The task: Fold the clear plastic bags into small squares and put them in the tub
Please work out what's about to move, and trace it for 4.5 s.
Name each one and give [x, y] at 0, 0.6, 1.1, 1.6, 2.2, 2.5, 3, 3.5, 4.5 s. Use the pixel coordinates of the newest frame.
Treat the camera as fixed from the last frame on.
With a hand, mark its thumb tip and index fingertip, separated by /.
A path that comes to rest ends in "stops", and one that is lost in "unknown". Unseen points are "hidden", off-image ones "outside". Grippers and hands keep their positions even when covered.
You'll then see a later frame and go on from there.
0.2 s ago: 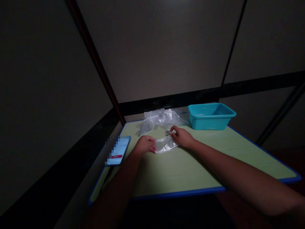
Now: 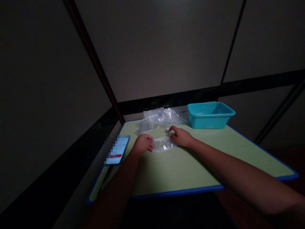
small clear plastic bag: [163, 144] [172, 145] [169, 143] [168, 143] [169, 141] [167, 141] [166, 141] [164, 142] [164, 143]
left hand: [154, 139]/[155, 139] [180, 151]/[169, 134] [175, 149]/[163, 138] [175, 150]/[162, 138] [178, 151]/[167, 138] [180, 152]/[169, 140] [179, 152]/[171, 142] [158, 129]/[165, 135] [162, 134]/[165, 139]
right hand: [171, 135]/[169, 132] [171, 136]/[168, 132] [172, 137]/[169, 132] [172, 136]/[169, 132] [168, 133]/[167, 129] [164, 134]/[164, 131] [162, 135]/[163, 132] [165, 134]/[165, 131] [162, 137]/[160, 135]

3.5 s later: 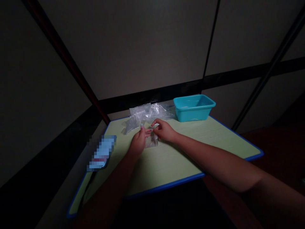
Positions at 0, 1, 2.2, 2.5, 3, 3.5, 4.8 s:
left hand: [144, 126]/[152, 131] [150, 130]/[153, 135] unknown
right hand: [152, 130]/[152, 127] [150, 133]/[147, 131] [153, 136]/[149, 134] [155, 137]/[149, 134] [153, 138]/[150, 135] [153, 138]/[150, 135] [165, 151]/[153, 150]

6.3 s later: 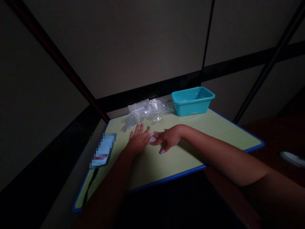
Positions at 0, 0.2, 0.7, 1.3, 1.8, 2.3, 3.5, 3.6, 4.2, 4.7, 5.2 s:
left hand: [150, 135]/[149, 127] [149, 135]/[149, 128] [148, 136]/[148, 128] [148, 136]/[148, 128] [151, 136]/[151, 127] [156, 139]/[153, 133] [142, 134]/[141, 127] [142, 135]/[141, 128] [142, 135]/[141, 128] [144, 134]/[141, 126] unknown
right hand: [163, 154]/[150, 144] [162, 156]/[148, 144] [159, 149]/[150, 143] [151, 143]/[149, 129] [152, 144]/[149, 130] [153, 144]/[150, 130] [150, 148]/[145, 134] [150, 150]/[145, 134] unknown

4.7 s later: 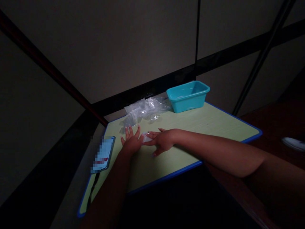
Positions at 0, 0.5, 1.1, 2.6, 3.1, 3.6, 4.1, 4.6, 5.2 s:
right hand: [156, 157]/[143, 144] [159, 162]/[146, 145] [161, 160]/[148, 144] [157, 144]/[147, 139] [154, 130]/[155, 130] [153, 134]/[155, 134] [150, 135]/[150, 131] [152, 133]/[148, 130] [150, 130]/[146, 127]

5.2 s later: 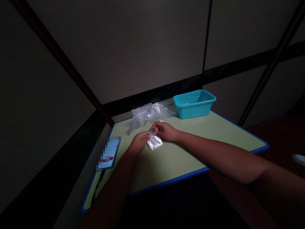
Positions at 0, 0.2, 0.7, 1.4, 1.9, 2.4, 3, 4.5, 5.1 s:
small clear plastic bag: [154, 141] [155, 140] [150, 130] [156, 117] [215, 103] [242, 101] [198, 115] [177, 117] [182, 132]
turquoise plastic tub: [194, 104] [194, 104] [194, 104] [194, 104] [192, 103] [193, 112] [183, 134] stops
left hand: [153, 136]/[155, 134] [153, 137]/[154, 134] [146, 130]/[146, 126] [147, 121]/[148, 120] [176, 99]/[174, 105] [178, 114]/[177, 114] [158, 122]/[154, 124] [170, 109]/[170, 111] [140, 121]/[143, 121]
right hand: [155, 134]/[152, 130] [154, 133]/[153, 130] [151, 130]/[157, 131] [160, 112]/[162, 114] [222, 97]/[224, 102] [249, 96]/[254, 101] [200, 107]/[205, 109] [184, 116]/[185, 119] [184, 131]/[188, 132]

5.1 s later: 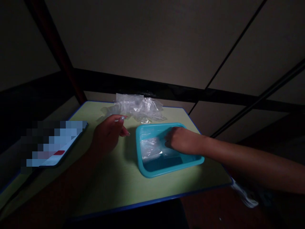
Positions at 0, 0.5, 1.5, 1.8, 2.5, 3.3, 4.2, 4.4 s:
small clear plastic bag: [166, 145] [167, 146] [165, 147] [167, 147] [167, 147] [163, 147] [156, 150] hidden
left hand: [123, 118]/[127, 118] [125, 120]/[129, 119] [128, 122]/[132, 122] [128, 122]/[133, 123] [128, 123]/[133, 124] [128, 123]/[133, 125] [130, 125]/[134, 125] [129, 126]/[134, 126]
right hand: [169, 145]/[172, 146] [174, 146]/[171, 149] [176, 149]/[172, 154] [180, 145]/[174, 151] [176, 147]/[166, 149] [168, 146]/[160, 149] [163, 149]/[153, 154] unknown

